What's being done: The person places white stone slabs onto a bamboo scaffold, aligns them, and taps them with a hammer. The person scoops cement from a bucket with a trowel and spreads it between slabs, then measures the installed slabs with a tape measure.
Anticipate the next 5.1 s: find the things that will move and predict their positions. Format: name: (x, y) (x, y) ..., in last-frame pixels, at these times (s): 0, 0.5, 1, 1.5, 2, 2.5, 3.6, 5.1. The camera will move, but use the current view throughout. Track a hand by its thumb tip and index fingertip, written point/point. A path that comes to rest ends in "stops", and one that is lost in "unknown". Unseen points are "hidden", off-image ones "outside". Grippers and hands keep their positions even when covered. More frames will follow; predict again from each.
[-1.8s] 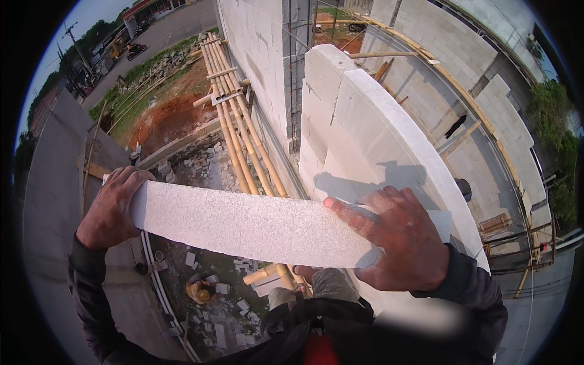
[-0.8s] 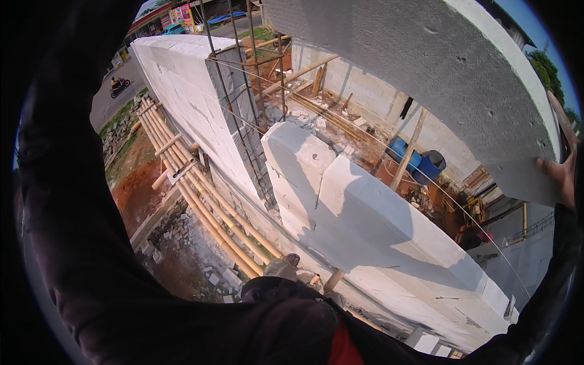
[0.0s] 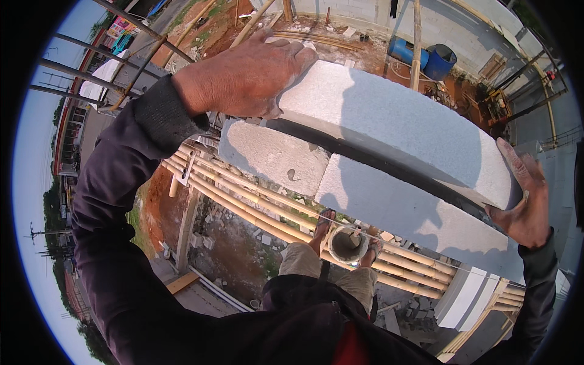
white stone slab: (392, 128) (367, 154) (352, 176) (349, 181) (347, 187) (368, 197) (364, 201) (384, 112)
left hand: (264, 102)/(305, 50) (252, 108)/(298, 63) (246, 131)/(293, 77) (247, 124)/(295, 85) (269, 132)/(294, 88) (254, 122)/(252, 82) (241, 110)/(244, 80) (154, 183)/(154, 176)
right hand: (499, 208)/(502, 143) (480, 208)/(477, 149) (467, 209)/(467, 151) (469, 215)/(461, 158) (473, 225)/(465, 159) (496, 250)/(505, 192) (495, 238)/(504, 193) (514, 225)/(514, 188)

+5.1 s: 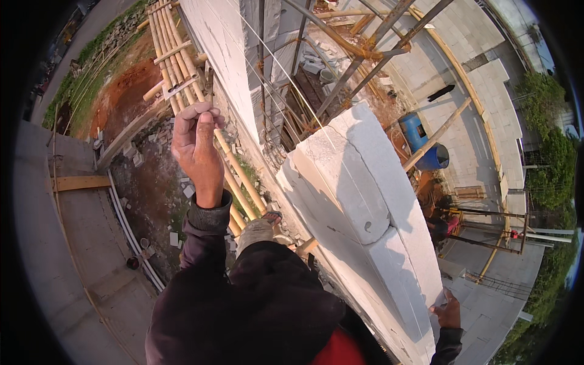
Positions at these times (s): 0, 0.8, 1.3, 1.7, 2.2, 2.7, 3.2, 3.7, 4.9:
white stone slab: (394, 187) (420, 200) (396, 205) stops
wooden-handled hammer: hidden hidden hidden outside outside (426, 359) (441, 214) (424, 238) (416, 246)
left hand: (208, 115)/(211, 106) (301, 115)/(327, 128) (300, 182)/(300, 171) (404, 246)/(428, 226) (407, 229)/(423, 195) (383, 155)/(386, 122) (381, 137)/(384, 111) (381, 139)/(386, 114) (339, 211)/(391, 184)
right hand: (431, 312)/(443, 290) (437, 313)/(446, 290) (444, 307)/(455, 285) unknown

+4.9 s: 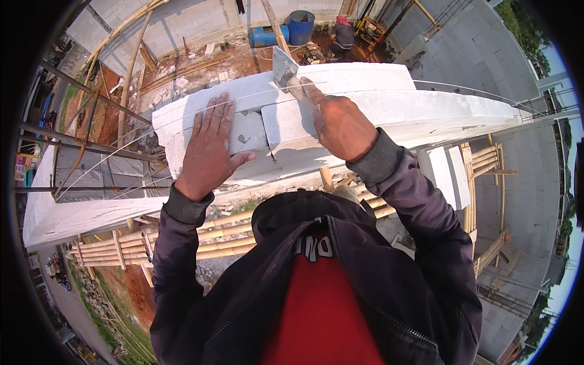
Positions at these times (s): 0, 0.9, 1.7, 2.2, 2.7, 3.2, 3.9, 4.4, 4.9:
wooden-handled hammer: (299, 89) (294, 104) (314, 113) stops
green tape measure: hidden hidden hidden (334, 224) (334, 224) (347, 221) (377, 211) (390, 173) (382, 172)
left hand: (248, 157)/(231, 102) (223, 140)/(226, 128) (329, 216)/(321, 210) (359, 239)/(355, 240) (354, 226)/(353, 230) (335, 216)/(327, 227) (391, 211)/(357, 220) (393, 181)/(383, 178) (373, 177)/(362, 181)
right hand: (324, 120)/(312, 80) (297, 136)/(291, 109) (416, 151)/(409, 147) (402, 162)/(401, 160) (396, 181)/(395, 179) (376, 181)/(376, 179) (372, 203)/(362, 212) (398, 186)/(390, 168) (382, 179)/(373, 159)

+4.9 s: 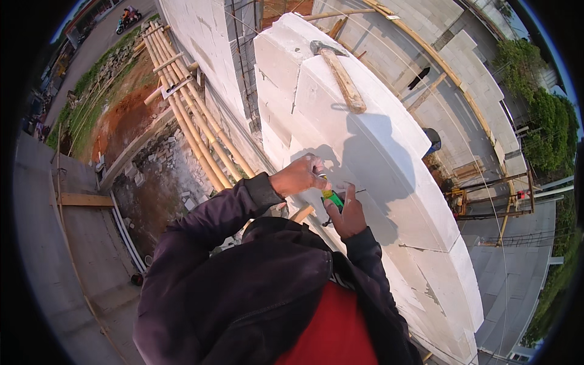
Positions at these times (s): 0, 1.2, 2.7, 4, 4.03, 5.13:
green tape measure: (334, 199) (355, 177) (369, 191) (376, 206) stops
left hand: (324, 183)/(315, 174) (287, 39)/(284, 37) (290, 45)/(287, 40) stops
right hand: (327, 203)/(341, 188) (353, 144)/(342, 145) (374, 150)/(363, 157) (390, 172)/(380, 176) stops

